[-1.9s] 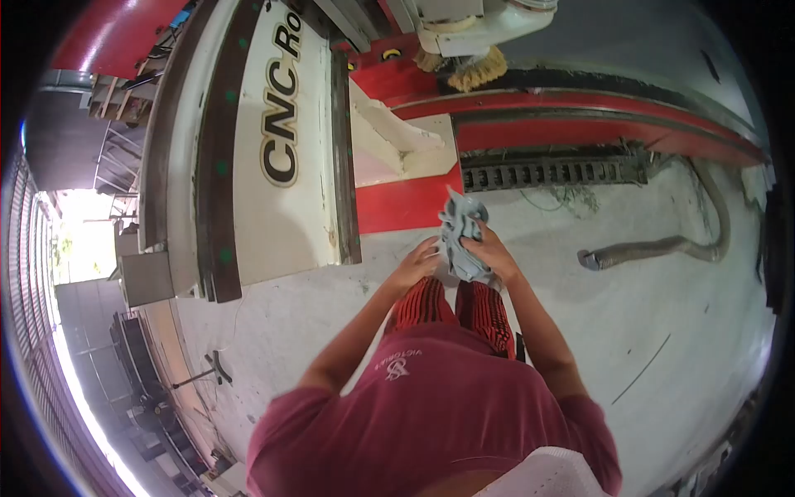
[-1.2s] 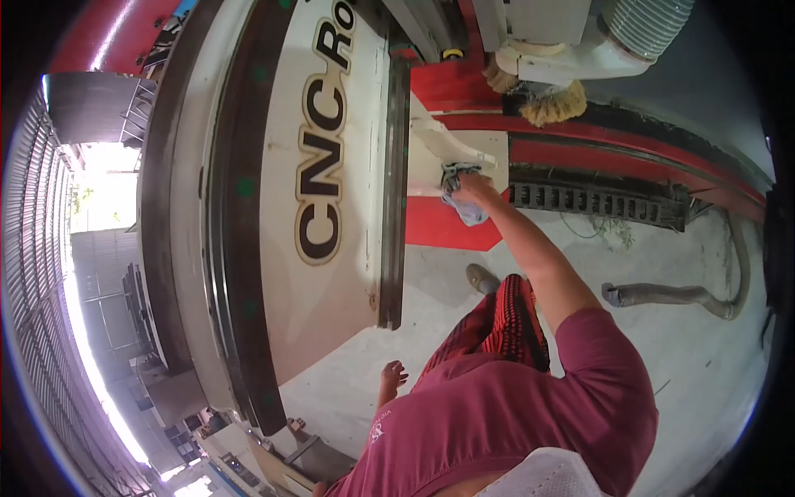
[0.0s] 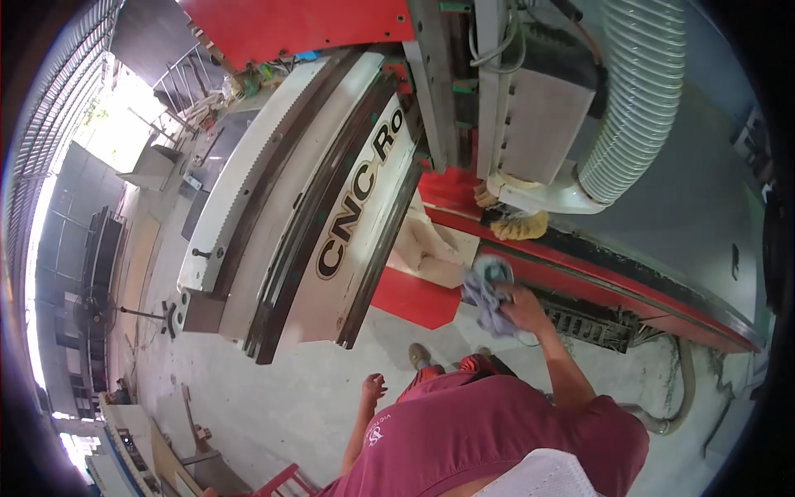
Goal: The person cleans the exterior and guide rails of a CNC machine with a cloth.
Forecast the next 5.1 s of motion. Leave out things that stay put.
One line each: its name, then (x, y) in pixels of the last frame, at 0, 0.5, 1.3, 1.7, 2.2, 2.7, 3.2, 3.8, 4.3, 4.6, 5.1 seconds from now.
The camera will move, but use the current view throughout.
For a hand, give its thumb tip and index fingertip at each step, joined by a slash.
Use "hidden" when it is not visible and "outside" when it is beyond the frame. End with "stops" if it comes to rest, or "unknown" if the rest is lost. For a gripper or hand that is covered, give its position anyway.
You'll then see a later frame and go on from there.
light blue-grey cloth: (489, 293) (425, 139) (365, 325) (424, 305) (508, 203) (484, 258) (257, 384) (368, 363) (513, 344) (579, 249) (657, 351)
left hand: (381, 376)/(381, 374) (395, 381)/(392, 377) (385, 377)/(388, 377) (406, 400)/(403, 398) (396, 392)/(396, 389) (331, 379)/(334, 370) (268, 396)/(240, 382) (352, 344)/(351, 335) (516, 328)/(512, 311) (511, 331)/(504, 323) (527, 297)/(524, 298)
right hand: (505, 307)/(494, 287) (438, 175)/(433, 138) (365, 337)/(353, 303) (448, 332)/(423, 289) (527, 213)/(527, 187) (499, 257)/(492, 225) (292, 410)/(271, 367) (404, 364)/(402, 340) (512, 354)/(526, 321) (571, 262)/(583, 238) (664, 345)/(674, 338)

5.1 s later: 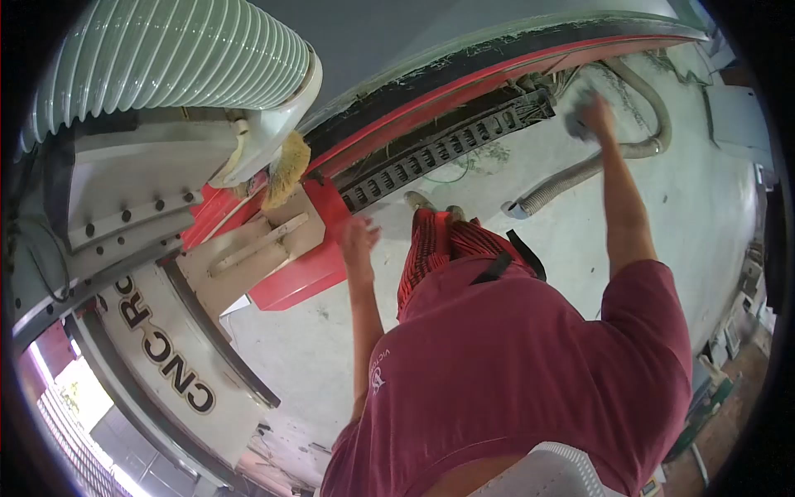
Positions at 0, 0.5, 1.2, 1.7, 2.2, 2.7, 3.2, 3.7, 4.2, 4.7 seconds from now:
light blue-grey cloth: (580, 117) (554, 93) (439, 10) outside (262, 72) outside outside (249, 25) outside outside
left hand: (357, 221)/(361, 215) (375, 119)/(373, 113) (354, 56)/(341, 55) (354, 24)/(327, 28) (369, 27)/(353, 18) (366, 20)/(350, 13) (335, 22)/(307, 32) (334, 26)/(308, 34) (334, 24)/(308, 32) (342, 23)/(317, 27)
right hand: (584, 106)/(590, 90) (563, 104)/(571, 77) (444, 14)/outside outside (275, 76)/(246, 72) outside outside (257, 23)/(235, 15) outside outside

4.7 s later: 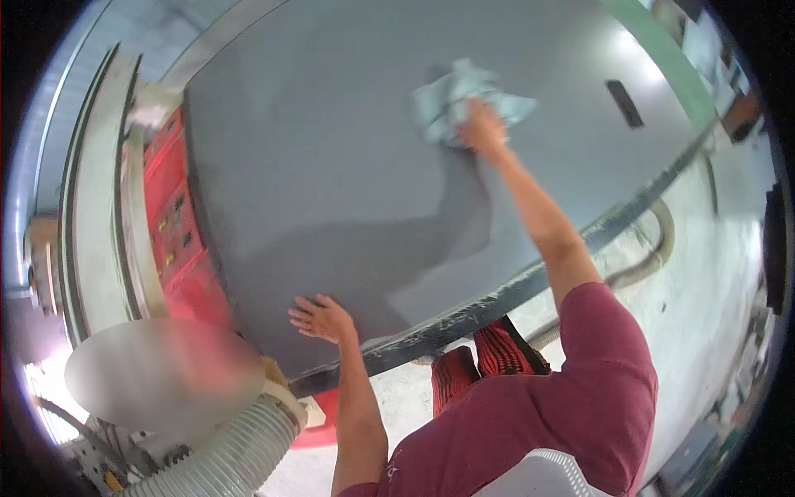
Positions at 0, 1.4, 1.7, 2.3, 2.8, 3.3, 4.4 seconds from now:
light blue-grey cloth: (468, 106) (634, 208) (503, 225) (548, 166) stops
black smartphone: (625, 103) (625, 103) (625, 103) (625, 103) (625, 103) (643, 85) (679, 110)
left hand: (321, 296)/(299, 297) (319, 301)/(298, 304) (319, 300)/(297, 302) (397, 256)/(368, 256) (436, 184)/(408, 188) (426, 192)/(399, 193) (421, 234)/(398, 232)
right hand: (464, 127)/(473, 101) (626, 222)/(642, 203) (497, 284)/(493, 258) (571, 190)/(566, 162) (616, 97)/(628, 81) (639, 82)/(656, 75) (672, 96)/(678, 100)

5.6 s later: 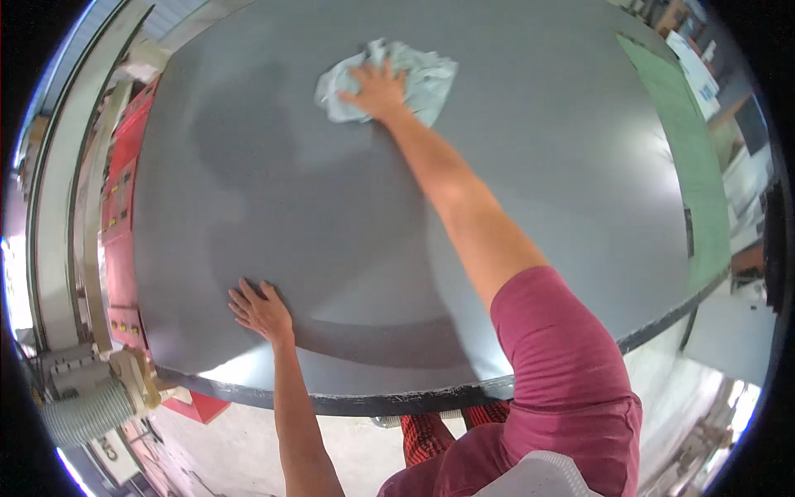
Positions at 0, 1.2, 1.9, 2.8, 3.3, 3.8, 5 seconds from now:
light blue-grey cloth: (390, 84) (377, 263) (190, 211) (659, 166) (627, 128) (407, 160) (425, 319)
left hand: (265, 285)/(243, 280) (251, 295)/(231, 283) (209, 302)/(192, 299) (211, 303)/(198, 303) (243, 263)/(222, 265) (237, 269)/(219, 268) (300, 471)/(298, 467)
right hand: (341, 94)/(354, 64) (324, 324)/(313, 293) (163, 259)/(156, 235) (646, 141)/(660, 142) (609, 115)/(620, 105) (348, 195)/(359, 160) (354, 364)/(394, 336)

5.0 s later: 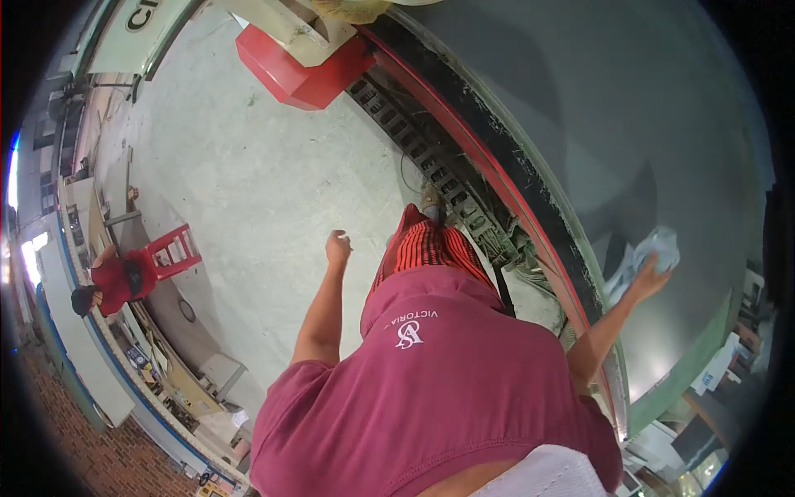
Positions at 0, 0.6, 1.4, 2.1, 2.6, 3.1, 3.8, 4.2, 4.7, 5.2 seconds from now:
light blue-grey cloth: (643, 262) (618, 296) (617, 221) outside outside (646, 19) (674, 27) (689, 255) (694, 184) (562, 382)
left hand: (346, 238)/(343, 233) (429, 175)/(425, 167) (523, 28)/(512, 6) outside outside outside outside outside outside (564, 2)/outside
right hand: (656, 251)/(673, 263) (620, 274)/(631, 293) (600, 196)/(625, 206) outside outside (625, 6)/(638, 4) (685, 59)/(691, 65) (684, 239)/(687, 242) (685, 162)/(700, 173) (574, 392)/(570, 399)

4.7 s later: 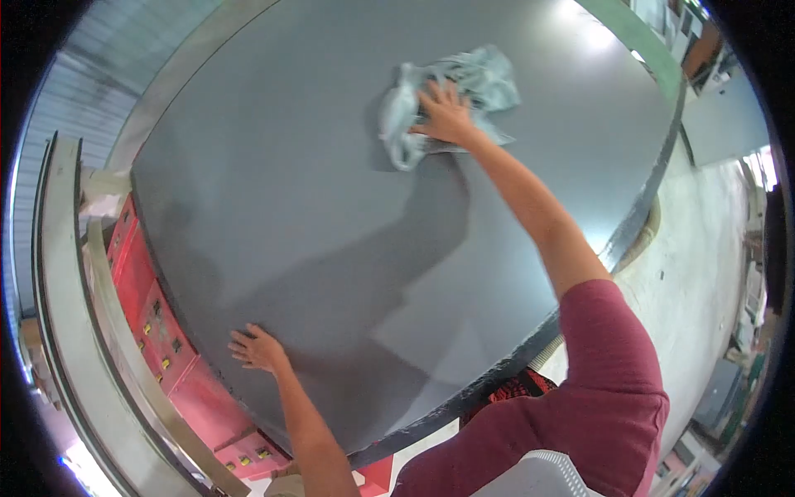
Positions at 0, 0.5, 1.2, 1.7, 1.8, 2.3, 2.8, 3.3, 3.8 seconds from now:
light blue-grey cloth: (447, 104) (664, 264) (634, 291) outside hidden hidden hidden hidden hidden
left hand: (249, 327)/(232, 335) (268, 339)/(248, 343) (476, 434)/(450, 432) outside outside (475, 494)/(477, 489) (475, 490)/(476, 485) (502, 474)/(503, 470) (500, 495)/(498, 490)
right hand: (420, 126)/(425, 89) (676, 252)/(681, 249) (643, 289)/(654, 268) outside unknown

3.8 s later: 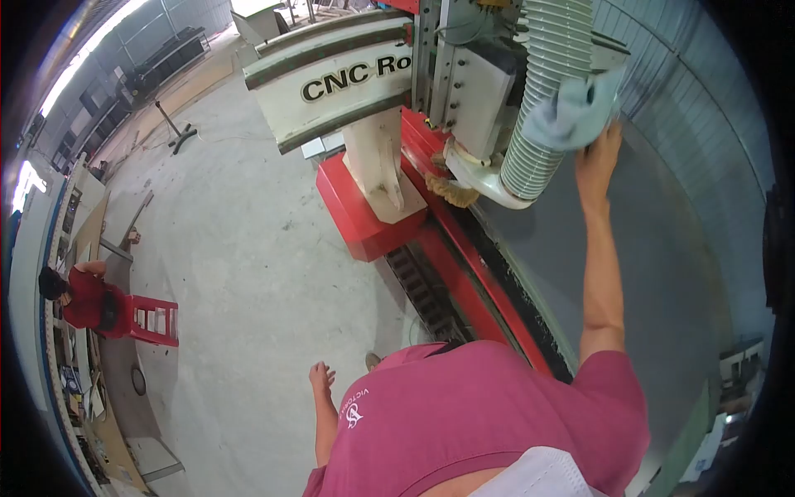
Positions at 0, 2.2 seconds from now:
left hand: (320, 362)/(320, 361) (290, 245)/(292, 253)

